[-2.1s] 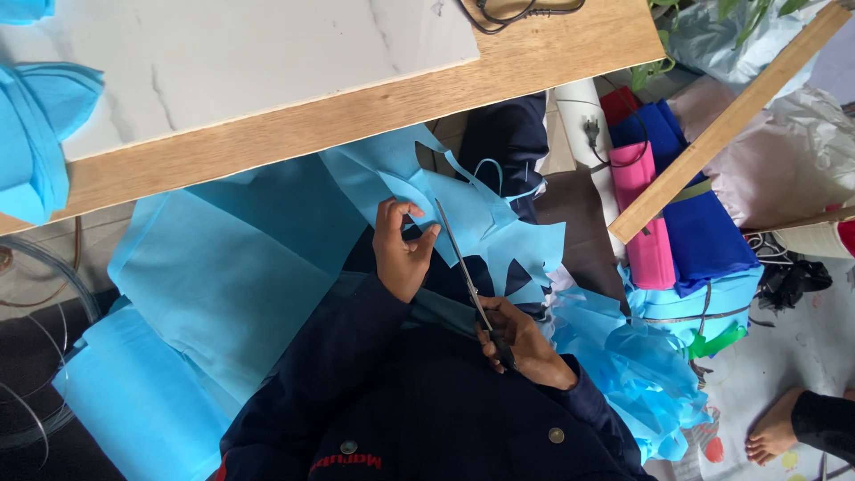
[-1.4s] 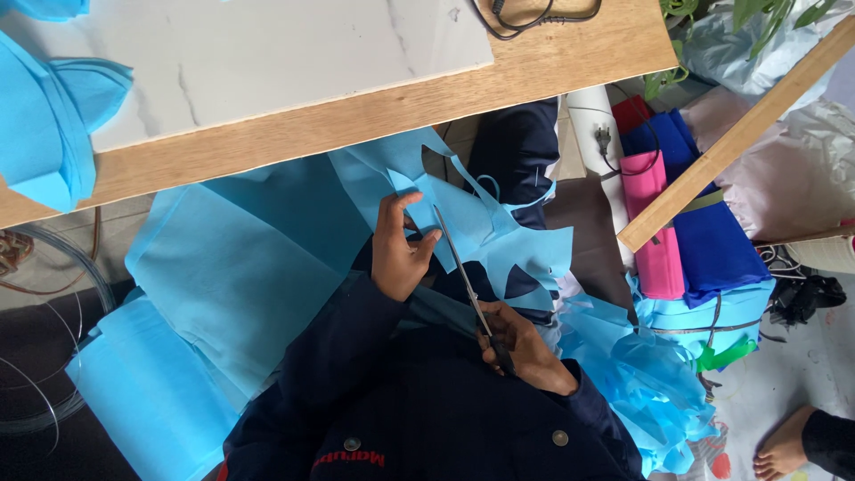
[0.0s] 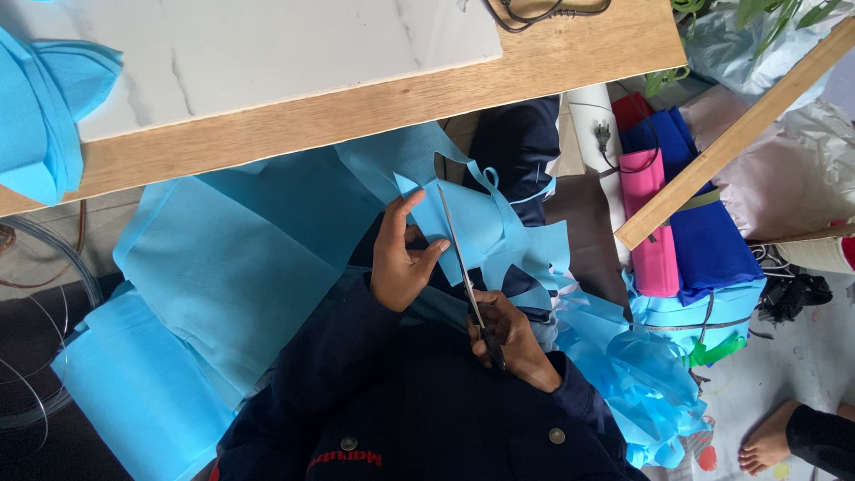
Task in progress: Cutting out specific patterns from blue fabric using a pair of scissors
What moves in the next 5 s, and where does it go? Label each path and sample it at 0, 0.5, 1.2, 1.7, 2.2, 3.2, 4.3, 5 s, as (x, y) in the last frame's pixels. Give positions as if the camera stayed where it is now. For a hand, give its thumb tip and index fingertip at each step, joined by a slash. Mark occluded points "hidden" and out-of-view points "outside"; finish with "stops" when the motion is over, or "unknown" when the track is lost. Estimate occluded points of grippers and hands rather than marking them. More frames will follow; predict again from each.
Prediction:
black-handled scissors: (469, 287) (467, 285) (470, 285) (462, 287) (460, 288) (458, 285) (456, 288) (450, 289)
petal-shaped blue fabric piece: (433, 234) (432, 234) (439, 247) (434, 251) (428, 254) (431, 262) (420, 266) (416, 265)
left hand: (443, 237)/(420, 191) (441, 239)/(418, 187) (445, 251)/(430, 197) (419, 227)/(423, 204) (410, 227)/(401, 194) (418, 240)/(400, 193) (416, 247)/(397, 201) (410, 247)/(406, 225)

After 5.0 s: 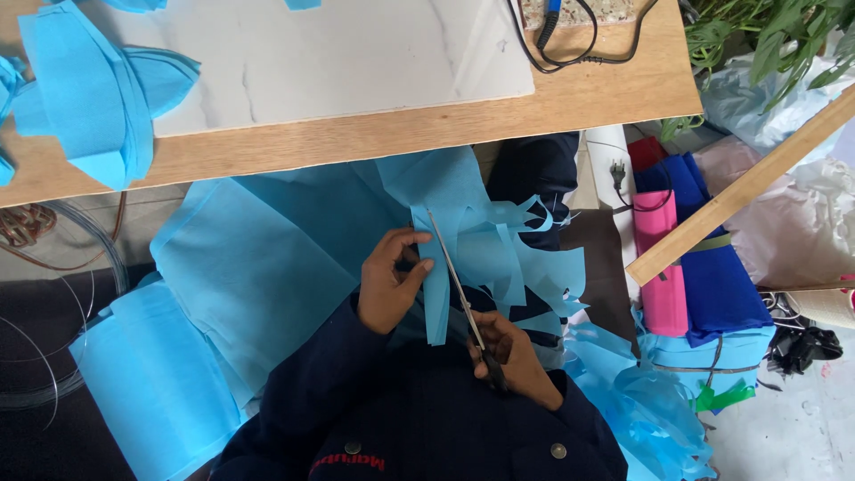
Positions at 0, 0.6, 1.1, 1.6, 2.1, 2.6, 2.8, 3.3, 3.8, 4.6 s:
black-handled scissors: (465, 305) (465, 299) (458, 295) (459, 297) (468, 320) (437, 307) (430, 301) (424, 298) (428, 300) (413, 295)
light blue fabric sheet with cut-outs: (473, 231) (475, 231) (470, 231) (468, 230) (452, 222) (440, 233) (432, 232) (426, 231) (428, 229) (417, 230)
petal-shaped blue fabric piece: (436, 278) (440, 289) (436, 291) (432, 295) (411, 297) (410, 312) (406, 314) (402, 312) (400, 319) (388, 340)
left hand: (431, 261)/(429, 239) (430, 271)/(429, 248) (427, 276)/(429, 250) (428, 280)/(428, 251) (406, 276)/(403, 243) (406, 295)/(400, 260) (405, 297)/(398, 259) (400, 297)/(390, 259) (398, 304)/(390, 261) (389, 320)/(389, 276)
right hand: (471, 370)/(466, 316) (472, 364)/(462, 308) (464, 363)/(456, 308) (467, 367)/(462, 312) (489, 382)/(470, 341) (460, 364)/(439, 323) (452, 360)/(436, 320) (449, 362)/(434, 318) (454, 367)/(438, 316) (452, 363)/(427, 316)

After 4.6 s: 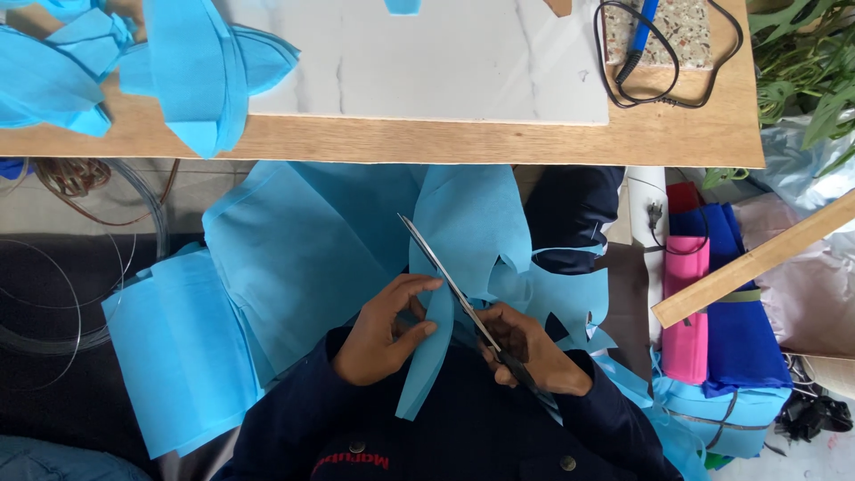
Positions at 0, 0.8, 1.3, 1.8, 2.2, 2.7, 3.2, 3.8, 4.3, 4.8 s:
black-handled scissors: (465, 303) (466, 307) (465, 308) (466, 312) (597, 313) (615, 308) (606, 301) (624, 304) stops
light blue fabric sheet with cut-outs: (478, 240) (477, 244) (475, 247) (435, 227) stops
petal-shaped blue fabric piece: (432, 343) (418, 356) (413, 362) (411, 364) (442, 314) (508, 288) (515, 271) (502, 268) (484, 258) (478, 249)
left hand: (435, 324)/(440, 281) (427, 335)/(439, 291) (419, 331)/(432, 292) (421, 332)/(434, 293) (437, 292)/(438, 282) (508, 256)/(524, 247) (516, 244)/(530, 231) (501, 240)/(518, 219) (474, 230)/(489, 202) (468, 236)/(486, 206)
right hand: (496, 375)/(469, 326) (508, 379)/(467, 328) (499, 380)/(467, 325) (499, 383)/(469, 323) (582, 369)/(597, 322) (602, 345)/(619, 316) (617, 334)/(626, 317) (519, 278)/(536, 250) (501, 258)/(514, 237) (490, 271)/(478, 265)

